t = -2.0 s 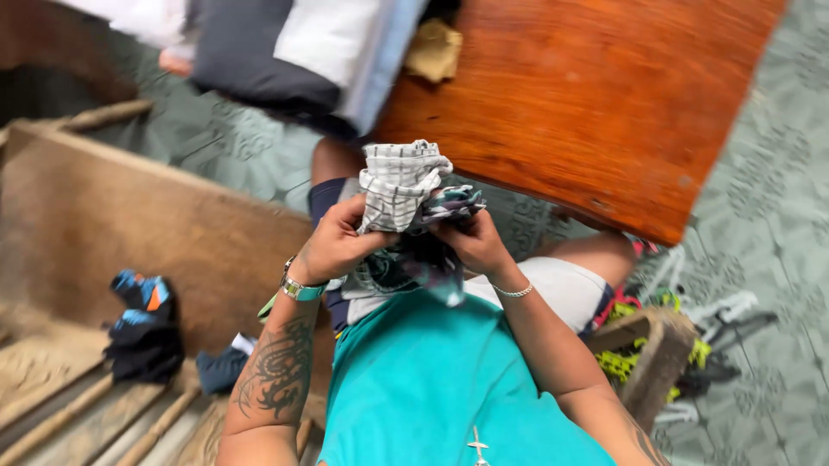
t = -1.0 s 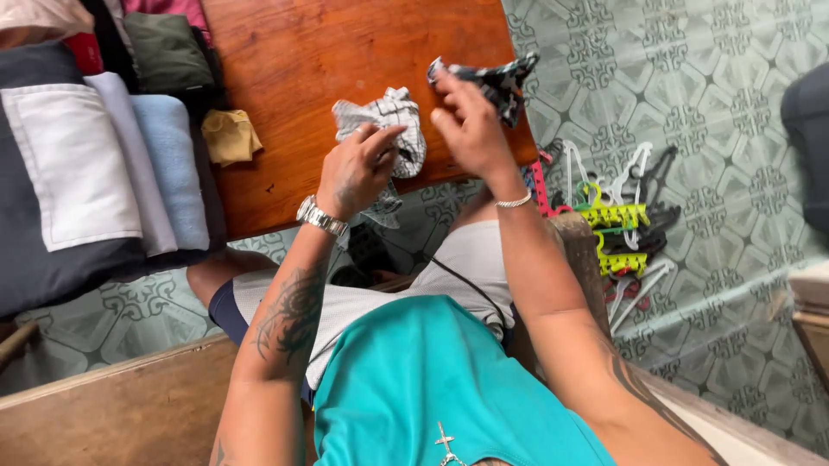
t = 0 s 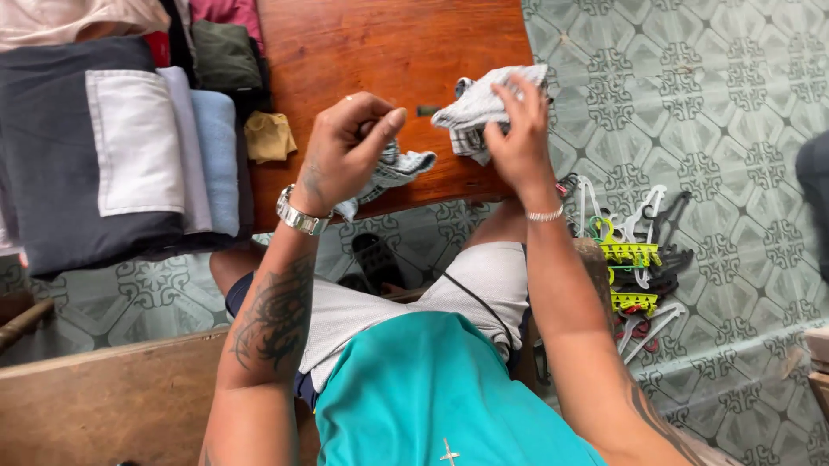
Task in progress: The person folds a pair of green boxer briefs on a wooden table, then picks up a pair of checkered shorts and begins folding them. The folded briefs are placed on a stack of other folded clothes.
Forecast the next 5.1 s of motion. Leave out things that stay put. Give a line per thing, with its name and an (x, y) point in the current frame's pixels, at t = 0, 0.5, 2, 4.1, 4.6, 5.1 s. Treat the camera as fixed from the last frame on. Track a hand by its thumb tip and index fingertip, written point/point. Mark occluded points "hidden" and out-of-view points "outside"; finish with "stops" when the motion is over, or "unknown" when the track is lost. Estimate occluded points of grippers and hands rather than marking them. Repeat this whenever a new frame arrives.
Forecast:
green checked boxer shorts: (386, 172) (389, 185) (360, 282) (430, 110) (478, 42) (386, 105)
white checkered shorts: (486, 104) (474, 95) (490, 79) hidden (493, 86) (493, 86)
left hand: (403, 116)/(396, 129) (386, 156)/(373, 128) (362, 281)/(374, 263) (296, 73)/(299, 53) (271, 52)/(259, 52) (338, 224)/(356, 179)
right hand: (498, 122)/(494, 87) (417, 151)/(412, 150) (497, 140)/(495, 106) (592, 56)/(594, 35) (586, 63)/(595, 65) (363, 210)/(357, 195)

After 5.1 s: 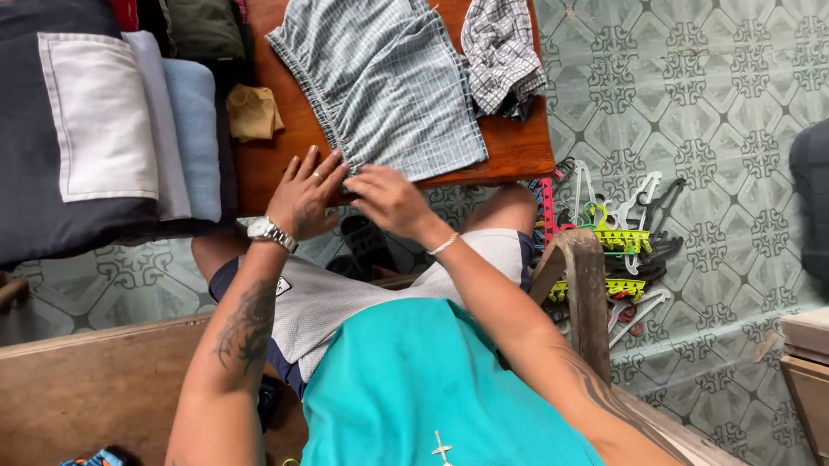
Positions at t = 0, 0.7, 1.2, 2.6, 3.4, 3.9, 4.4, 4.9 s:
green checked boxer shorts: (382, 84) (359, 123) (370, 132) (366, 121) (371, 122) (366, 120) (368, 118) (366, 112)
left hand: (330, 209)/(349, 163) (313, 214)/(323, 203) (318, 223)/(322, 207) (304, 159)/(294, 160) (302, 152)/(294, 156) (300, 147)/(288, 151) (302, 145)/(289, 148) (306, 147)/(289, 148)
right hand: (356, 197)/(350, 181) (438, 219)/(435, 217) (469, 208)/(463, 202) (450, 136)/(453, 127) (323, 199)/(322, 165) (412, 171)/(431, 129) (450, 173)/(454, 187) (449, 174)/(466, 179)

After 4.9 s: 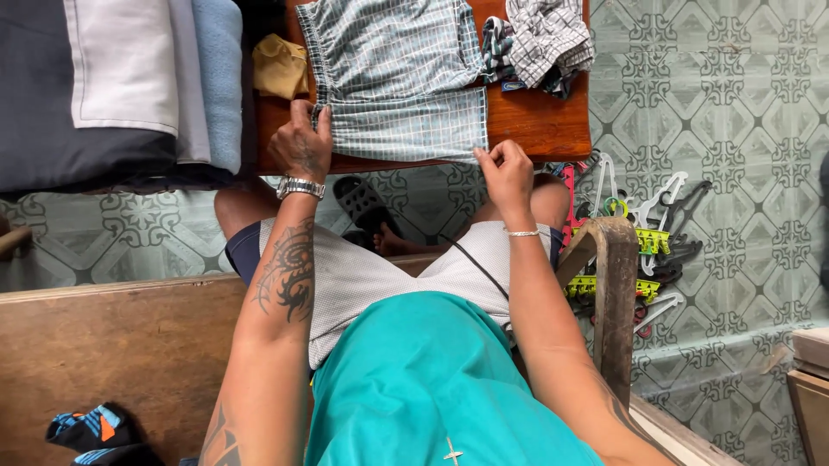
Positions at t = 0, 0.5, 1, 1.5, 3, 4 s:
left hand: (328, 108)/(310, 108) (379, 142)/(375, 109) (383, 182)/(374, 107) (370, 186)/(384, 129) (373, 149)/(399, 130) (365, 155)/(399, 129)
right hand: (476, 150)/(493, 156) (404, 154)/(421, 106) (403, 176)/(435, 109) (421, 158)/(452, 104) (468, 38)/(471, 50) (484, 63)/(495, 81)

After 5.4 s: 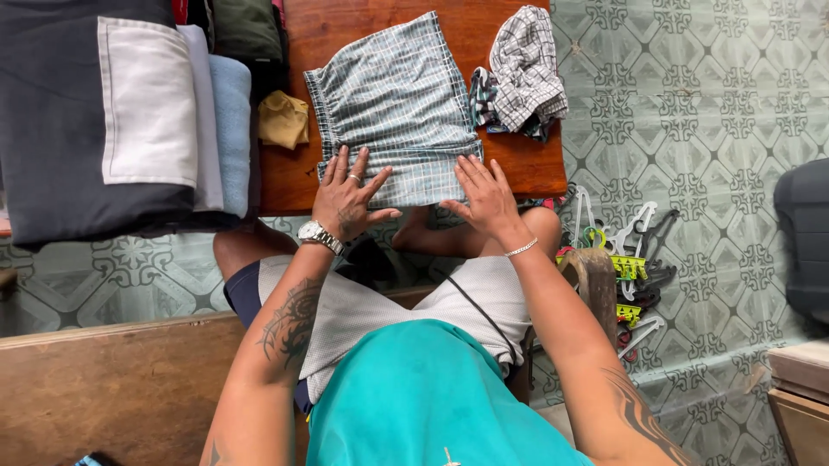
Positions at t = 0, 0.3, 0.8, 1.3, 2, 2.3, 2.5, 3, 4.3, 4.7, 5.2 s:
green checked boxer shorts: (395, 119) (398, 114) (402, 123) (400, 128) (397, 138) (398, 141) (397, 140) (393, 139) (400, 140) stops
left hand: (398, 217)/(389, 170) (366, 138)/(362, 128) (332, 76)/(324, 55) (312, 68)/(320, 63) (323, 112)/(324, 108) (358, 99)/(352, 99) (354, 115)/(349, 115) (350, 119)/(345, 118) (358, 115)/(353, 120) (359, 122)/(347, 131) (355, 124)/(345, 132)
right hand: (440, 205)/(453, 166) (447, 122)/(452, 121) (438, 29)/(421, 16) (465, 51)/(455, 48) (460, 105)/(459, 104) (400, 89)/(394, 83) (411, 101)/(399, 94) (464, 115)/(455, 109) (457, 87)/(457, 65) (362, 113)/(382, 79) (375, 106)/(405, 72)

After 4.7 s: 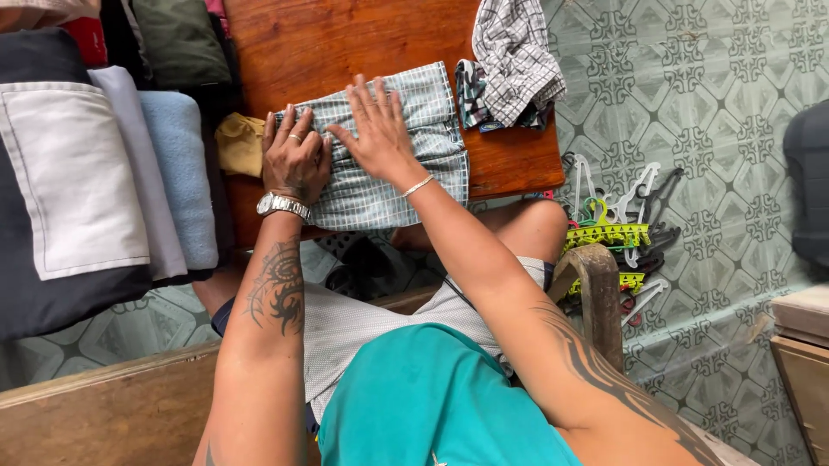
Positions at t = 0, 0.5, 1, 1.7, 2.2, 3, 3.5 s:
white checkered shorts: (516, 58) (516, 58) (516, 58) (516, 41) (506, 39) (492, 35) (492, 35)
dark teal patterned shorts: (473, 96) (473, 96) (473, 96) (474, 93) (475, 81) (477, 69) (477, 69)
right hand: (331, 128)/(350, 81) (345, 120)/(375, 72) (436, 46)/(448, 68) (487, 59)/(530, 37) unknown

